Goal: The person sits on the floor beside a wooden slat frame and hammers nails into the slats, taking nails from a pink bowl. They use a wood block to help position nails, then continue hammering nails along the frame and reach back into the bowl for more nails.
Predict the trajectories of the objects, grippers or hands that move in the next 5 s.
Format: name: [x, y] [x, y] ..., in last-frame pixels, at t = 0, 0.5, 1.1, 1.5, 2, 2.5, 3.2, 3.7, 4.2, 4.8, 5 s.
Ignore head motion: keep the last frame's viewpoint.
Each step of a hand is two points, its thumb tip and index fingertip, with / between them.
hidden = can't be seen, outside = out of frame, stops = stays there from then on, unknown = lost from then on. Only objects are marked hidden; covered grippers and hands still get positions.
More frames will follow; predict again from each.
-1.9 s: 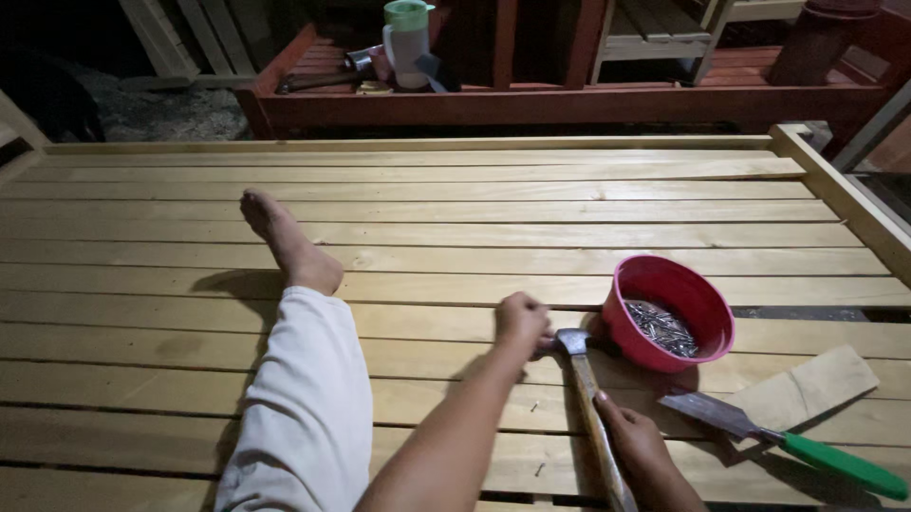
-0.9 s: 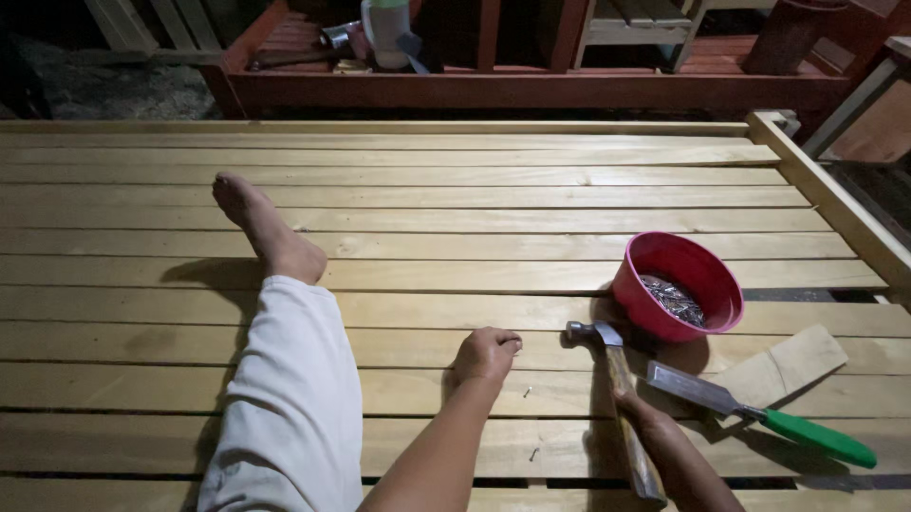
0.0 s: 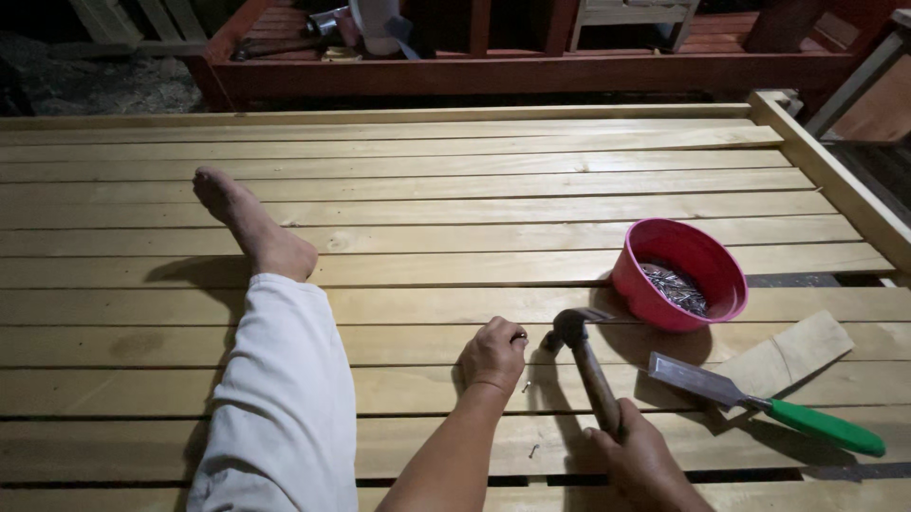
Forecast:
claw hammer with wooden handle: [592, 374] [585, 383] [571, 367] [575, 371] [596, 327] [580, 345] [563, 376] [568, 382] [576, 376] [586, 388] [595, 399]
left hand: [525, 337]/[523, 336] [525, 340]/[526, 341] [523, 334]/[525, 338] [502, 333]/[509, 322] [506, 359]/[495, 357] [501, 354]/[498, 347] [505, 366]/[502, 348] [504, 366]/[500, 350] [502, 367]/[501, 344] [502, 397]/[500, 376] [506, 393]/[503, 356]
right hand: [591, 433]/[607, 431] [578, 431]/[600, 437] [566, 421]/[588, 422] [565, 412]/[585, 419] [570, 372]/[586, 380] [567, 387]/[584, 397] [559, 411]/[576, 410] [563, 414]/[578, 416] [562, 400]/[569, 411] [570, 407]/[590, 370] [548, 393]/[581, 342]

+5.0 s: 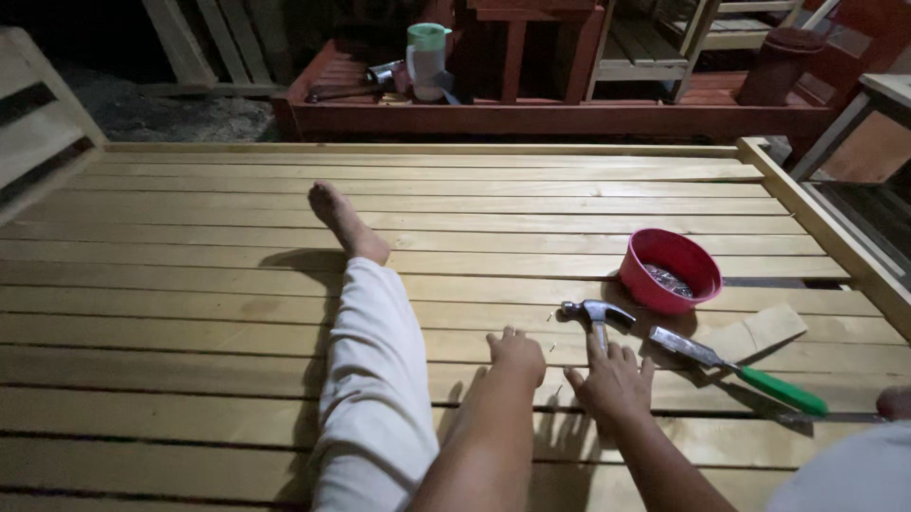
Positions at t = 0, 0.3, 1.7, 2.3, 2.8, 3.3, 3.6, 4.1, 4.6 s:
pink bowl of nails: [670, 270] [670, 270] [675, 288] [652, 291] [658, 294] [675, 289] [675, 284] stops
small metal nail: hidden hidden hidden hidden [647, 298] [597, 300] [569, 301] [526, 303] [537, 303]
left hand: [531, 377]/[528, 348] [549, 353]/[539, 307] [592, 322]/[604, 280] [645, 314]/[653, 303] [643, 298]/[648, 294] [653, 268]/[659, 260] [579, 276]/[579, 271] [527, 305]/[524, 303] [537, 304]/[535, 303]
right hand: [568, 371]/[595, 332] [568, 339]/[611, 310] [652, 331]/[677, 314] [632, 358]/[632, 331] [631, 347]/[643, 336] [646, 332]/[673, 306] [624, 336]/[653, 316] [585, 384]/[609, 387] [586, 386]/[607, 387]

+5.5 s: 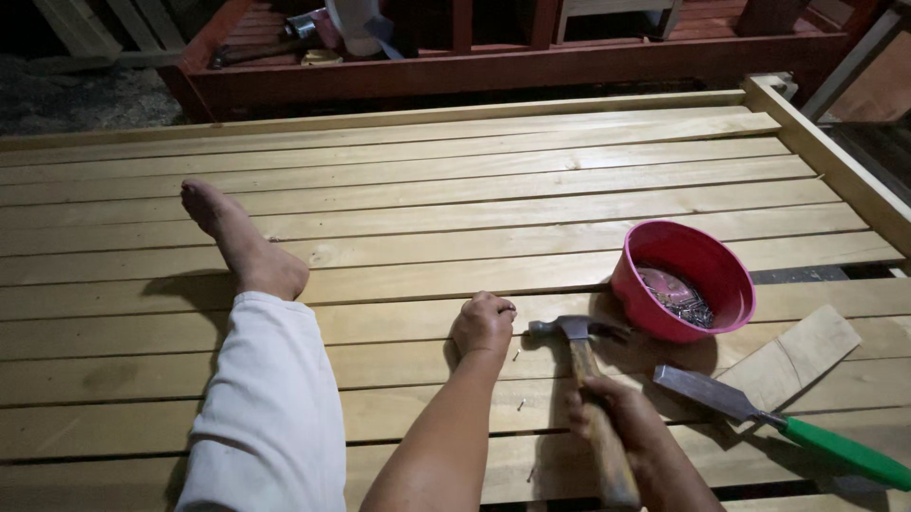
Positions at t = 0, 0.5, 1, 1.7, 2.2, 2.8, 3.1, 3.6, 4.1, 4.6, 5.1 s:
claw hammer with wooden handle: [591, 390] [579, 371] [551, 336] [565, 331] [551, 332] [557, 325] [548, 341] [543, 347] [564, 350] [570, 383] [588, 393]
left hand: [513, 312]/[513, 312] [515, 313]/[516, 312] [510, 308]/[512, 311] [492, 335]/[491, 311] [502, 341]/[497, 322] [500, 338]/[498, 327] [503, 339]/[497, 324] [506, 336]/[496, 323] [501, 339]/[495, 323] stops
right hand: [586, 379]/[575, 381] [566, 387]/[569, 381] [548, 369]/[567, 369] [555, 354]/[571, 360] [547, 355]/[566, 358] [557, 355]/[575, 356] [550, 364]/[569, 366] [546, 371]/[566, 371] [560, 367]/[575, 374] [570, 412]/[586, 413] [609, 382]/[617, 391]

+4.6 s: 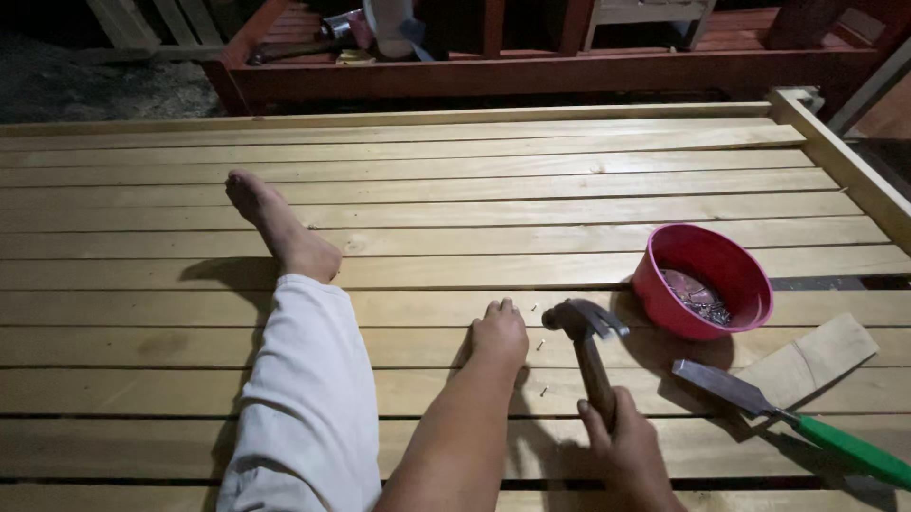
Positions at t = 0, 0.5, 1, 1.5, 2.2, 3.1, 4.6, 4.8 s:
claw hammer with wooden handle: [592, 371] [606, 386] [606, 405] stops
pink bowl of nails: [703, 282] [703, 282] [704, 288] [668, 297] [648, 289] [662, 294] [720, 280] [720, 280]
left hand: [517, 333]/[512, 312] [514, 334]/[512, 317] [515, 331]/[511, 324] [630, 315]/[635, 313] [621, 301]/[624, 301] [645, 294]/[646, 290] [567, 293]/[564, 294] [572, 295]/[568, 297]
right hand: [584, 407]/[599, 410] [623, 382]/[630, 391] [677, 348]/[698, 337] [644, 371]/[655, 350] [622, 358]/[636, 347] [630, 366]/[643, 355] [570, 304]/[572, 311] [570, 307]/[573, 313]

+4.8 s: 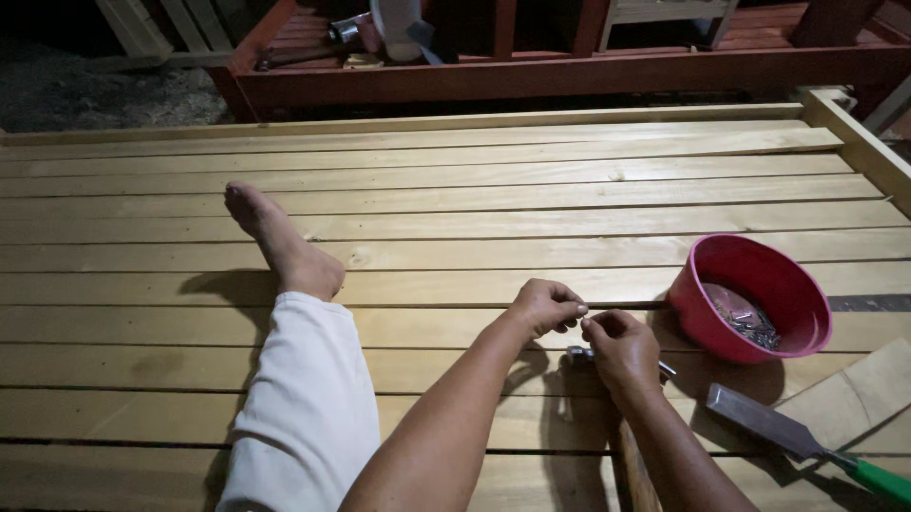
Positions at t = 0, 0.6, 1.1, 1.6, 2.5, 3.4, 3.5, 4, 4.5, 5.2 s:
claw hammer with wooden handle: [626, 441] [627, 414] [637, 399] [622, 393] [599, 298] [609, 274] [601, 275] [595, 278] [589, 286] [577, 306]
small metal nail: [585, 313] [551, 294] [528, 282] [538, 278] [544, 285] stops
left hand: [588, 308]/[583, 309] [532, 287]/[531, 285] [527, 284]/[524, 281] [538, 281]/[537, 280] [542, 287]/[545, 290] [528, 314]/[523, 302] [530, 313]/[523, 298] [534, 312]/[527, 305] stops
right hand: [586, 322]/[588, 328] [607, 401]/[646, 396] [619, 366]/[612, 377] [620, 364]/[604, 369] [589, 340]/[603, 334] [595, 308]/[612, 310] [590, 312]/[605, 311] [590, 314]/[608, 313] [585, 318]/[600, 317] [573, 333]/[590, 336]

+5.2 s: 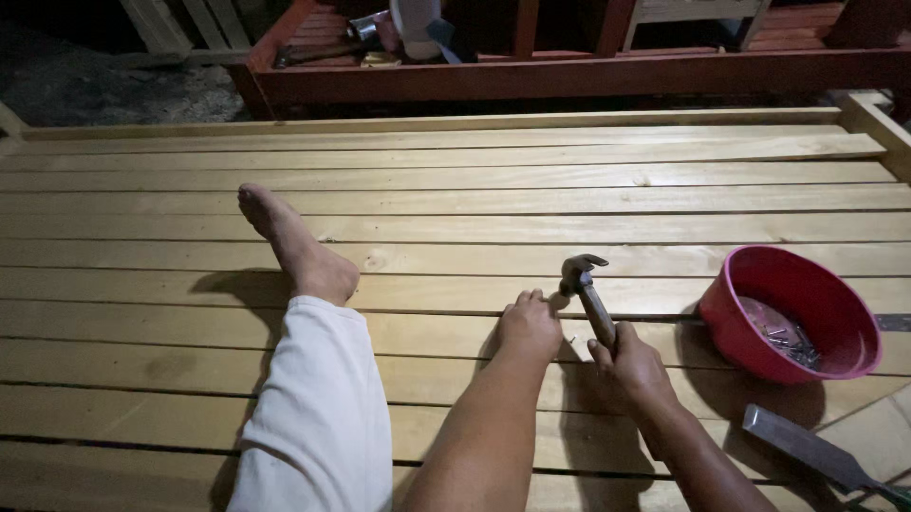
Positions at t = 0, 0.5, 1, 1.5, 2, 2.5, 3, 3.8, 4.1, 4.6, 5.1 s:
claw hammer with wooden handle: [598, 316] [619, 334] [631, 351] [623, 355] stops
chisel with green handle: [878, 491] [878, 491] [878, 491] [878, 491] [878, 491] [878, 491] [878, 491] [878, 491] [878, 491] [884, 506] outside
left hand: [552, 318]/[548, 309] [547, 319]/[542, 309] [543, 321]/[541, 300] [545, 377]/[532, 333] [544, 410]/[532, 360] [544, 450]/[529, 396] [549, 471]/[534, 409] [552, 473]/[536, 414] stops
right hand: [591, 342]/[608, 346] [603, 344]/[617, 349] [616, 384]/[658, 360] [601, 421]/[648, 376] [598, 435]/[652, 396] [614, 465]/[650, 425] [605, 479]/[641, 431] [611, 426]/[639, 381] [716, 434]/[756, 387] [729, 426]/[755, 398] [726, 429]/[768, 402]

